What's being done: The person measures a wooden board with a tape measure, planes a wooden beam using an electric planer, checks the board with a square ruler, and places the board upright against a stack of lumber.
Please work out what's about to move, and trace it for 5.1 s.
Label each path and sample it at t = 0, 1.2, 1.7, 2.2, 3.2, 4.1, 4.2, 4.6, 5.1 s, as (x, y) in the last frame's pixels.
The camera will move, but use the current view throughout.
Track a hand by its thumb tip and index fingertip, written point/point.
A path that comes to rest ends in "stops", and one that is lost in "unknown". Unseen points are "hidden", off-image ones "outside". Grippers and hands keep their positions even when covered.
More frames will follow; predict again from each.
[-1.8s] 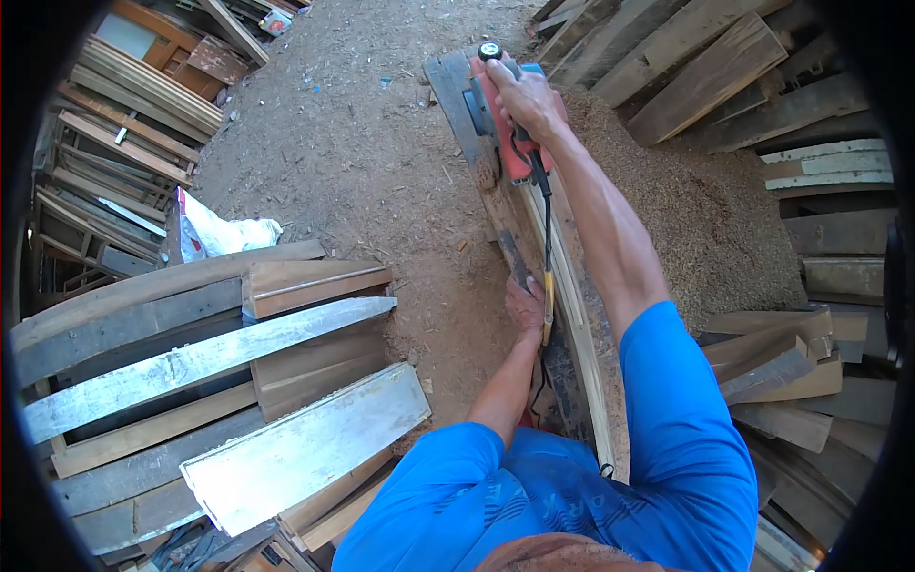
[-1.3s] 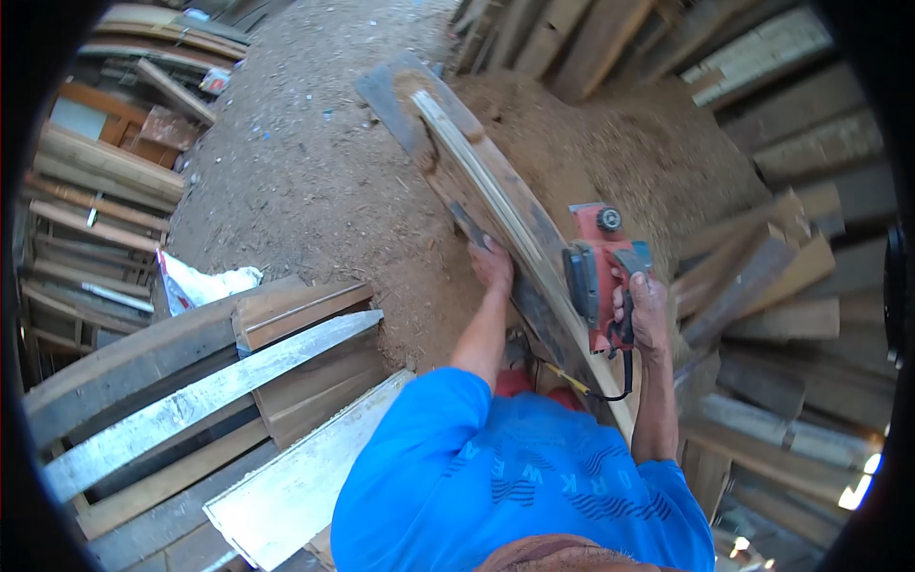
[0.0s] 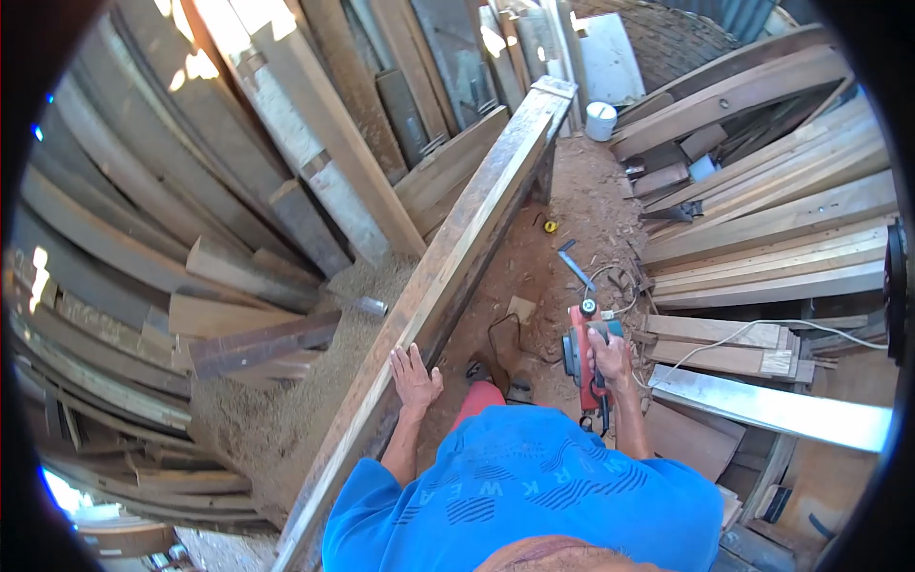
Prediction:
red electric planer: (589, 357) (607, 226) (622, 137) (578, 83) (536, 90) stops
long pale wooden board: (426, 312) (489, 199) (493, 191) (490, 205) (479, 205) (495, 190) (497, 190) (505, 171) (493, 190)
left hand: (434, 372)/(410, 345) (495, 204)/(484, 185) (499, 199)/(491, 186) (501, 211)/(485, 199) (513, 162)/(516, 190) (513, 148)/(517, 172) (512, 150)/(515, 173) (534, 150)/(531, 170) (628, 169)/(633, 188)
right hand: (592, 330)/(589, 345) (614, 198)/(614, 211) (615, 122)/(619, 135) (575, 77)/(576, 85) (533, 82)/(530, 85) (538, 96)/(530, 100) (542, 103)/(530, 106) (545, 120)/(526, 120) (581, 200)/(566, 207)

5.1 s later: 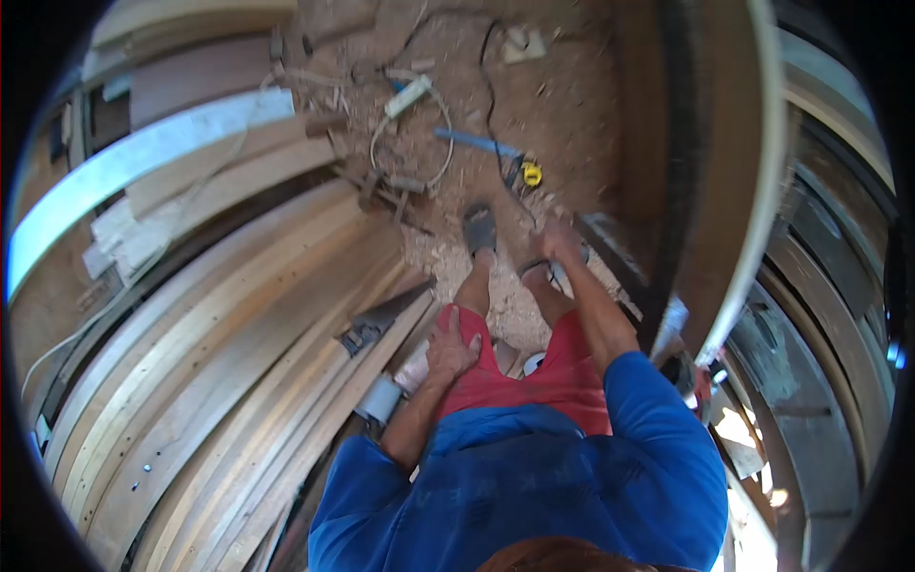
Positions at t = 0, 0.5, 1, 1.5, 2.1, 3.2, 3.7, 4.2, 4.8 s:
long pale wooden board: (765, 100) (765, 100) (765, 100) (765, 100) (724, 7) (679, 43) (662, 81) (626, 113) (601, 100)
yellow tape measure: (530, 174) (536, 167) (544, 269) (716, 416) (739, 414) (702, 549) (632, 533) (674, 495) (726, 436)
left hand: (479, 338)/(453, 308) (452, 319)/(430, 300) (511, 308)/(498, 294) (732, 350)/(717, 303) (673, 457)/(688, 397) (534, 556)/(525, 525) outside/(585, 567) outside/(500, 550) (516, 496)/(502, 475)
right hand: (533, 234)/(550, 211) (521, 185)/(527, 164) (540, 293)/(543, 264) (719, 490)/(731, 439) (747, 484)/(754, 422) outside outside outside (711, 505)/(733, 497)

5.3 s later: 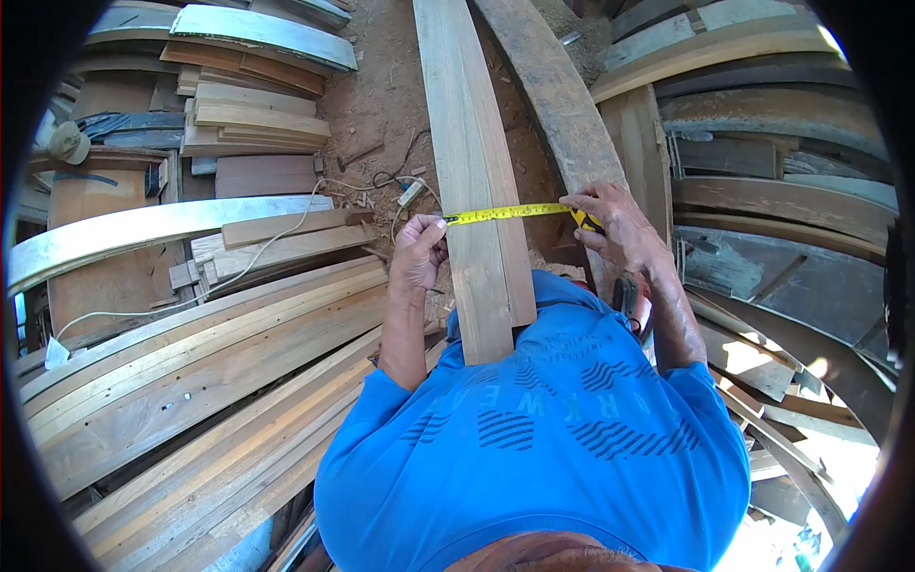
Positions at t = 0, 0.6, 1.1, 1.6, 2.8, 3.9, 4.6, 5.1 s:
long pale wooden board: (467, 129) (441, 101) outside outside outside outside (455, 83) (462, 116)
yellow tape measure: (586, 219) (594, 244) (609, 275) (605, 266) (602, 258) (595, 259) (598, 248) (511, 262)
left hand: (441, 223)/(436, 218) (381, 251)/(511, 219) (247, 253)/(732, 3) unknown
right hand: (584, 236)/(571, 203) (592, 242)/(583, 211) (608, 274)/(600, 249) (603, 264)/(597, 245) (599, 252)/(594, 233) (591, 251)/(585, 231) (603, 227)/(587, 203) (504, 289)/(487, 212)

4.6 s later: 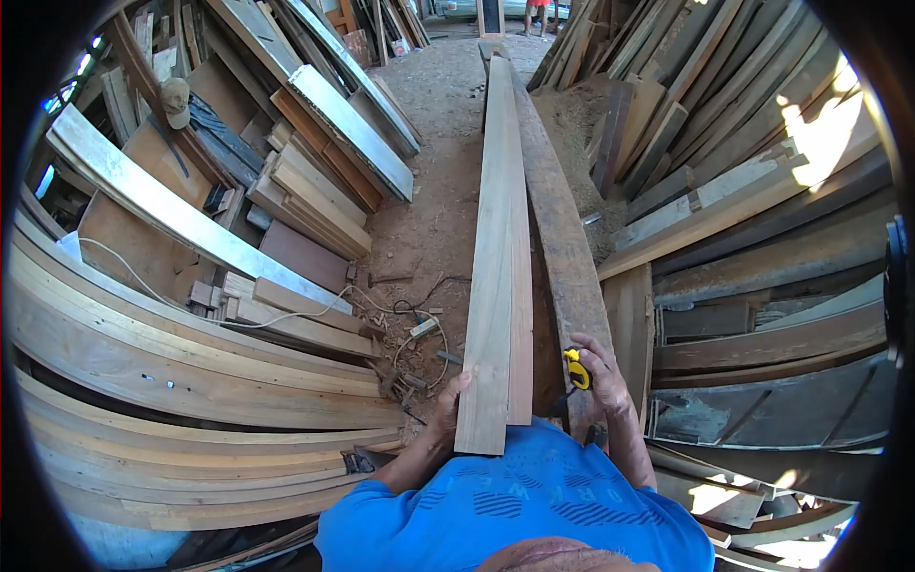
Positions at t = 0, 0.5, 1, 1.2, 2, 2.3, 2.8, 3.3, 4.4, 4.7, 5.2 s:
long pale wooden board: (502, 236) (499, 261) (494, 273) (499, 265) (502, 265) (509, 240) (519, 231) (511, 253) (350, 292) (323, 298) (306, 315)
yellow tape measure: (576, 370) (509, 362) (536, 344) (569, 322) (572, 318) (574, 328) (582, 358) (587, 380) stops
left hand: (468, 374)/(501, 367) (483, 370)/(487, 353) (460, 327)/(458, 327) (460, 298)/(460, 299) (466, 302)/(464, 299) (468, 337)/(529, 340) (470, 332)/(533, 337) (425, 306)/(563, 318) unknown
right hand: (581, 353)/(573, 339) (504, 378)/(505, 323) (536, 356)/(526, 326) (567, 332)/(559, 307) (569, 328)/(563, 304) (565, 335)/(574, 314) (574, 375)/(591, 352) (530, 252)/(551, 204) (462, 216)/(486, 163) (439, 227)/(427, 193) (400, 257)/(417, 211)

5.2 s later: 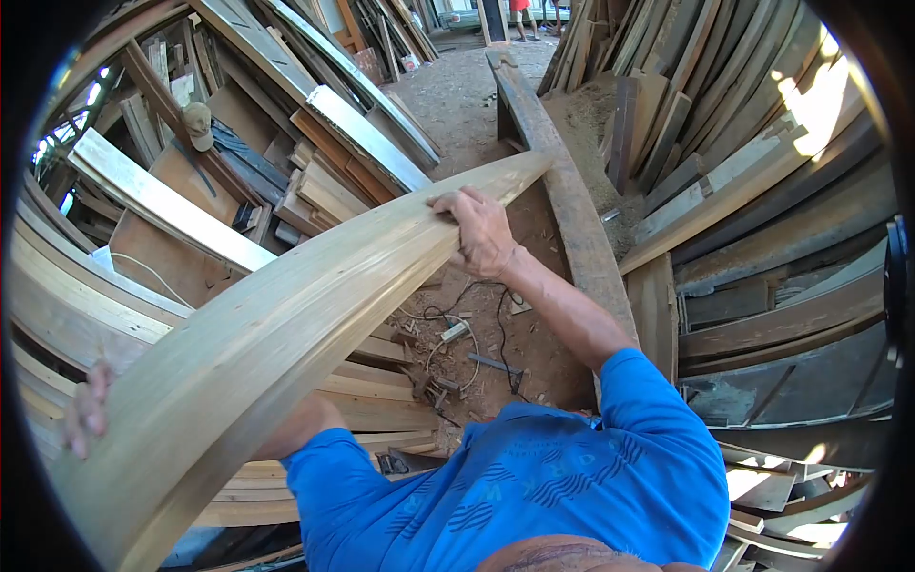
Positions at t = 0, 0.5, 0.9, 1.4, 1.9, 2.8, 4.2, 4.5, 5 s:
long pale wooden board: (350, 279) (283, 322) (336, 220) (442, 193) (487, 234) (523, 260) (537, 303) stops
yellow tape measure: (613, 367) (613, 367) (613, 367) (613, 367) (613, 367) (613, 367) (608, 364) (582, 362) (541, 385)
left hand: (73, 454)/(63, 442) (138, 440)/(107, 355) (216, 314)/(197, 226) (468, 463)/(445, 450) (484, 497)/(460, 487) (486, 493)/(470, 484) (509, 391)/(503, 381) (506, 384)/(502, 380) (514, 381)/(514, 381)
right hand: (428, 243)/(440, 202) (367, 341)/(386, 281) (382, 298)/(383, 277) (451, 226)/(434, 232) (493, 266)/(486, 277) (521, 303)/(526, 318) (601, 373)/(614, 350) (588, 351)/(579, 355) (538, 389)/(539, 372)

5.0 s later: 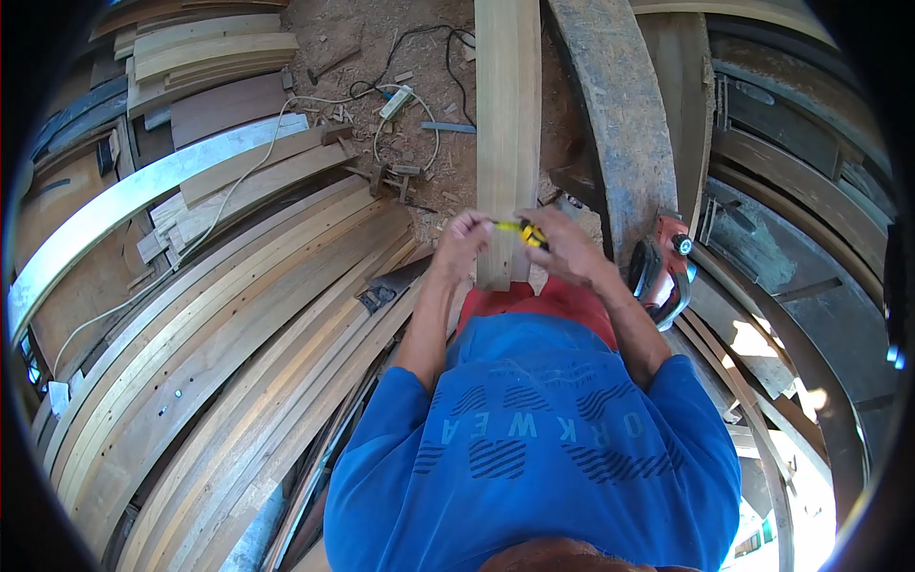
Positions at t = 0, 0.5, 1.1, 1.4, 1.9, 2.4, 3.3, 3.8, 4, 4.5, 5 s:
long pale wooden board: (508, 93) (509, 105) (510, 107) (508, 49) (504, 10) (530, 36) hidden hidden hidden hidden hidden
yellow tape measure: (532, 235) (574, 202) (572, 203) (622, 176) (645, 189) (645, 189) (645, 189) (645, 189) (645, 189) hidden hidden
left hand: (488, 224)/(488, 219) (478, 189)/(473, 185) (477, 189)/(472, 182) (505, 247)/(494, 226) (499, 246)/(473, 228) (567, 245)/(542, 231) unknown
right hand: (528, 249)/(525, 214) (573, 214)/(563, 186) (568, 217)/(562, 187) (609, 179)/(629, 155) (510, 235)/(526, 219) (568, 228)/(580, 221) unknown

